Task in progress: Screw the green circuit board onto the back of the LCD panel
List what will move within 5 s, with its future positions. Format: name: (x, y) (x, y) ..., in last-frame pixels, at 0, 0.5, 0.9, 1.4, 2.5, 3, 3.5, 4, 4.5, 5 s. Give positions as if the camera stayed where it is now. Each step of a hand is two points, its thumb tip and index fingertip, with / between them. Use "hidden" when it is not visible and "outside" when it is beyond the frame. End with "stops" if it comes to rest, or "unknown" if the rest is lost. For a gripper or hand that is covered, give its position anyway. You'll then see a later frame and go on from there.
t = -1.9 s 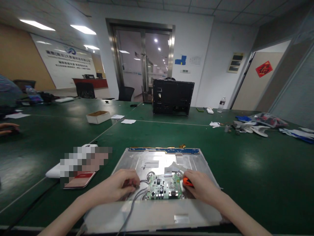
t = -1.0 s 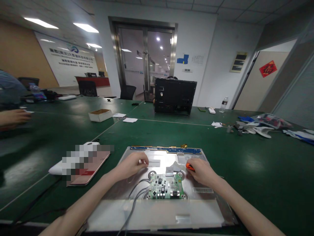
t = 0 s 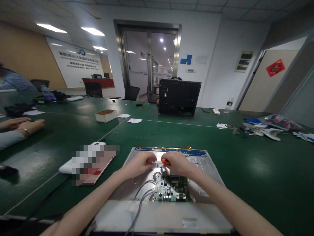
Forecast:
green circuit board: (172, 188) (171, 188) (171, 187) (171, 175) (173, 188) (175, 184) stops
orange-handled screwdriver: (167, 162) (196, 196) (194, 195) (193, 177) (199, 191) (200, 178) (188, 149) (187, 155) stops
left hand: (153, 167)/(154, 165) (149, 184)/(156, 181) (155, 182)/(162, 180) (156, 175)/(155, 179) (156, 201)/(162, 176) (160, 180)/(162, 169) (159, 158)/(157, 160) (158, 163)/(157, 164) (163, 173)/(162, 174) (162, 173)/(163, 174)
right hand: (167, 166)/(163, 164) (197, 192)/(185, 185) (191, 193)/(183, 187) (191, 178)/(185, 178) (190, 199)/(186, 175) (193, 183)/(187, 166) (190, 135)/(181, 145) (190, 141)/(182, 152) stops

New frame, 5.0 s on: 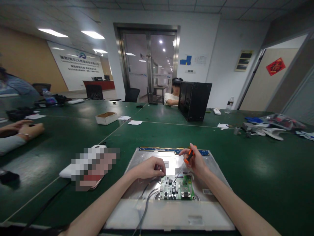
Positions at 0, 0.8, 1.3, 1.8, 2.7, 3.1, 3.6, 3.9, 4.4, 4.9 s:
orange-handled screwdriver: (188, 159) (190, 156) (190, 155) (189, 155) (185, 147) (176, 145) (178, 144) (178, 143) (176, 144) (171, 148)
right hand: (189, 144)/(182, 155) (190, 142)/(183, 153) (191, 141)/(183, 152) (190, 142)/(183, 153) (185, 137)/(183, 146) (172, 141)/(173, 145) (174, 140)/(175, 146) (174, 138)/(176, 144) (170, 147)/(178, 132) (166, 152)/(170, 136)

